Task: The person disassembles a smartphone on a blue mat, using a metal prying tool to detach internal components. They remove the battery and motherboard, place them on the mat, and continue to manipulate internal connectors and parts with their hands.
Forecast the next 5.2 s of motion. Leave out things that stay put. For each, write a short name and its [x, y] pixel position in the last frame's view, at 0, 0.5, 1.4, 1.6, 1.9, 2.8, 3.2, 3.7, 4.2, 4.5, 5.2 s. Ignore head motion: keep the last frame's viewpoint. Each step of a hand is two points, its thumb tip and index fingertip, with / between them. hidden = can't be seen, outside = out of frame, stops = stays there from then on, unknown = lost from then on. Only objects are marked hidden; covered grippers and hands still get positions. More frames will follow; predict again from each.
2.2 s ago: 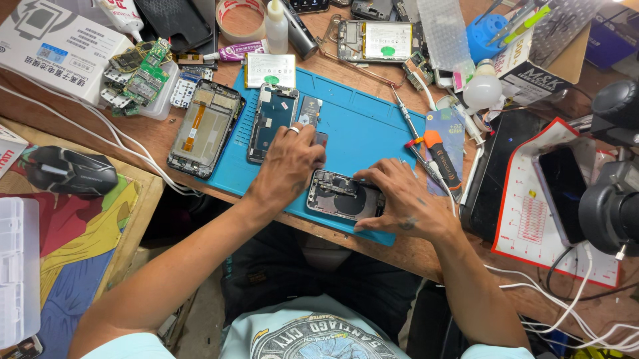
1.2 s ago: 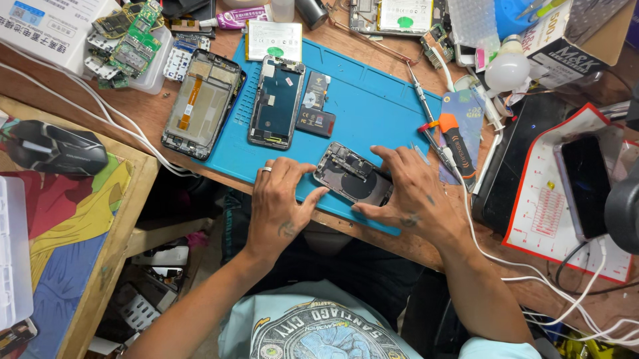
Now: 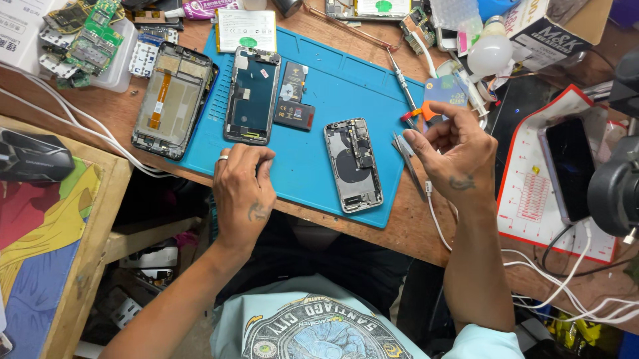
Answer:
opened silver phone housing with logic board and round black coil: [353, 166] [353, 166] [353, 166] [353, 166] [353, 166] [353, 166] [342, 159] [345, 157] stops
left hand: [270, 162]/[269, 157] [251, 173]/[242, 173] [209, 243]/[205, 230] [217, 238]/[215, 225] [308, 218]/[304, 203] [330, 221]/[318, 205] [333, 216]/[326, 194] [332, 216]/[326, 198] [329, 209]/[328, 198] [332, 208]/[333, 193] [333, 208]/[332, 191]
right hand: [406, 136]/[430, 108] [406, 131]/[425, 109] [397, 138]/[407, 119] [391, 147]/[399, 125] [388, 147]/[398, 133] [394, 138]/[401, 126] [373, 147]/[373, 136] [373, 137]/[373, 131] [368, 141]/[371, 128] [363, 145]/[369, 127] [401, 123]/[406, 114]

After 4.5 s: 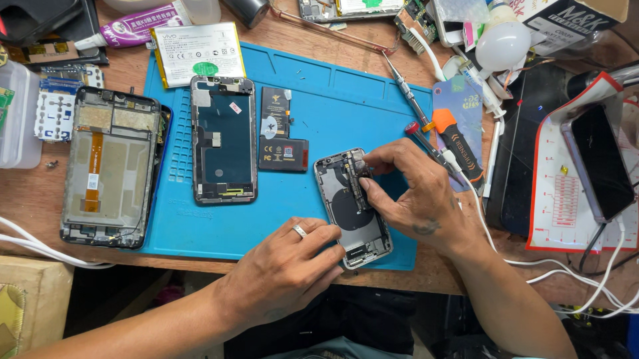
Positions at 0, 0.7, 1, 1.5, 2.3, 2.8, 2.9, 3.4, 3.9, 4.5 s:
opened silver phone housing with logic board and round black coil: [353, 207] [351, 208] [352, 208] [351, 206] [351, 211] [347, 221] stops
left hand: [339, 272]/[338, 253] [340, 269]/[335, 250] [340, 269]/[334, 251] [340, 268]/[334, 250] [341, 275]/[336, 241] [341, 291]/[325, 252] [340, 292]/[324, 252] [341, 291]/[322, 252] [341, 290]/[322, 250] [336, 275]/[317, 242]
right hand: [363, 181]/[368, 158] [410, 150]/[416, 139] [406, 149]/[412, 141] [387, 182]/[389, 172] [372, 189]/[374, 178] [423, 144]/[425, 133] [440, 133]/[445, 123] [395, 161]/[397, 149] [376, 180]/[378, 167] [375, 180]/[378, 169]

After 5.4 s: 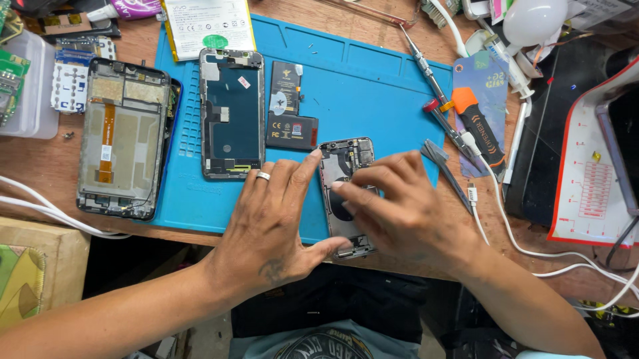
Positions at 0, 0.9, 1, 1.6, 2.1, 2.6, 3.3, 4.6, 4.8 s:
gray precision screwdriver with red cap: [453, 136] [453, 136] [453, 136] [453, 136] [448, 131] [476, 101] [409, 153] [416, 148] [416, 148]
left hand: [342, 246]/[312, 156] [336, 258]/[314, 159] [338, 260]/[314, 158] [346, 266]/[318, 159] [346, 266]/[316, 160] [350, 267]/[319, 160] [349, 268]/[319, 161] stops
right hand: [355, 204]/[342, 183] [329, 256]/[326, 216] [335, 259]/[330, 229] [502, 100]/[494, 117] [440, 132]/[456, 126] [469, 102]/[493, 87] [404, 152]/[413, 109] [417, 169]/[425, 175] [416, 172]/[425, 177]

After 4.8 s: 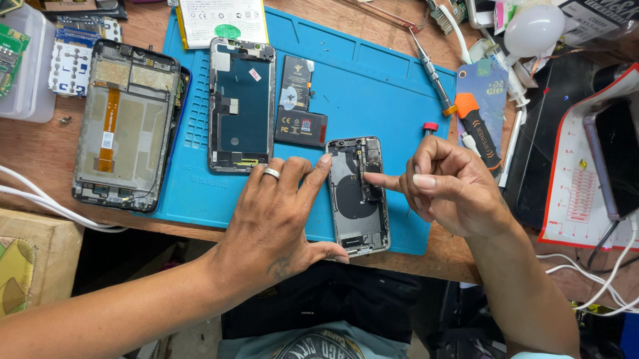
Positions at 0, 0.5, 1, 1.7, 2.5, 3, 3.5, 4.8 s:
right hand: [422, 175]/[430, 180] [425, 201]/[424, 193] [428, 184]/[427, 178] [430, 185]/[422, 178] [414, 188]/[410, 179] [410, 171]/[408, 171] [409, 173]/[407, 173] [427, 169]/[415, 156]

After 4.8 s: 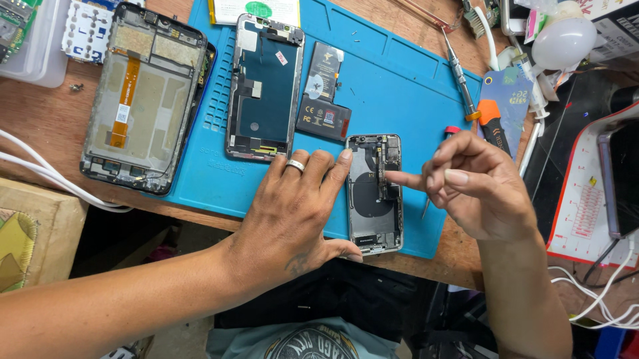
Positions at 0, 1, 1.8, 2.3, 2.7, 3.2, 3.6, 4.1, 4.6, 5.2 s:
left hand: [358, 268]/[343, 153] [358, 267]/[343, 153] [357, 262]/[343, 152] [355, 261]/[344, 155] [358, 252]/[346, 161] [352, 237]/[344, 178] [354, 236]/[349, 160] stops
right hand: [453, 176]/[441, 161] [461, 183]/[449, 170] [426, 234]/[398, 191] [409, 182]/[413, 168] [371, 211]/[405, 137] [386, 255]/[389, 158] [375, 232]/[382, 197] [372, 233]/[372, 196] [372, 240]/[369, 196] [378, 226]/[373, 194]

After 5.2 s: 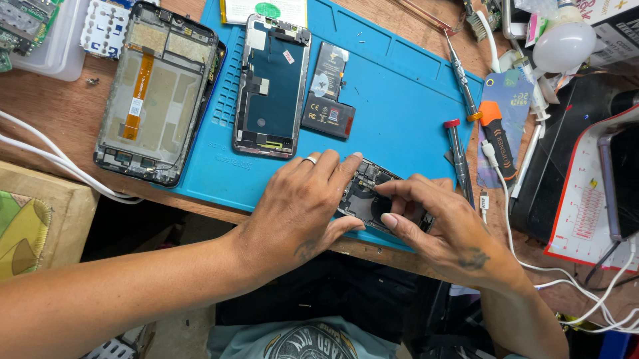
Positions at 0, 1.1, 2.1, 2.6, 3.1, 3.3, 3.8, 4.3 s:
right hand: [383, 223]/[379, 192] [385, 215]/[381, 193] [379, 208]/[378, 191] [377, 202]/[382, 195] [393, 198]/[395, 181] [387, 208]/[392, 193] [383, 206]/[389, 198] [376, 208]/[379, 184]

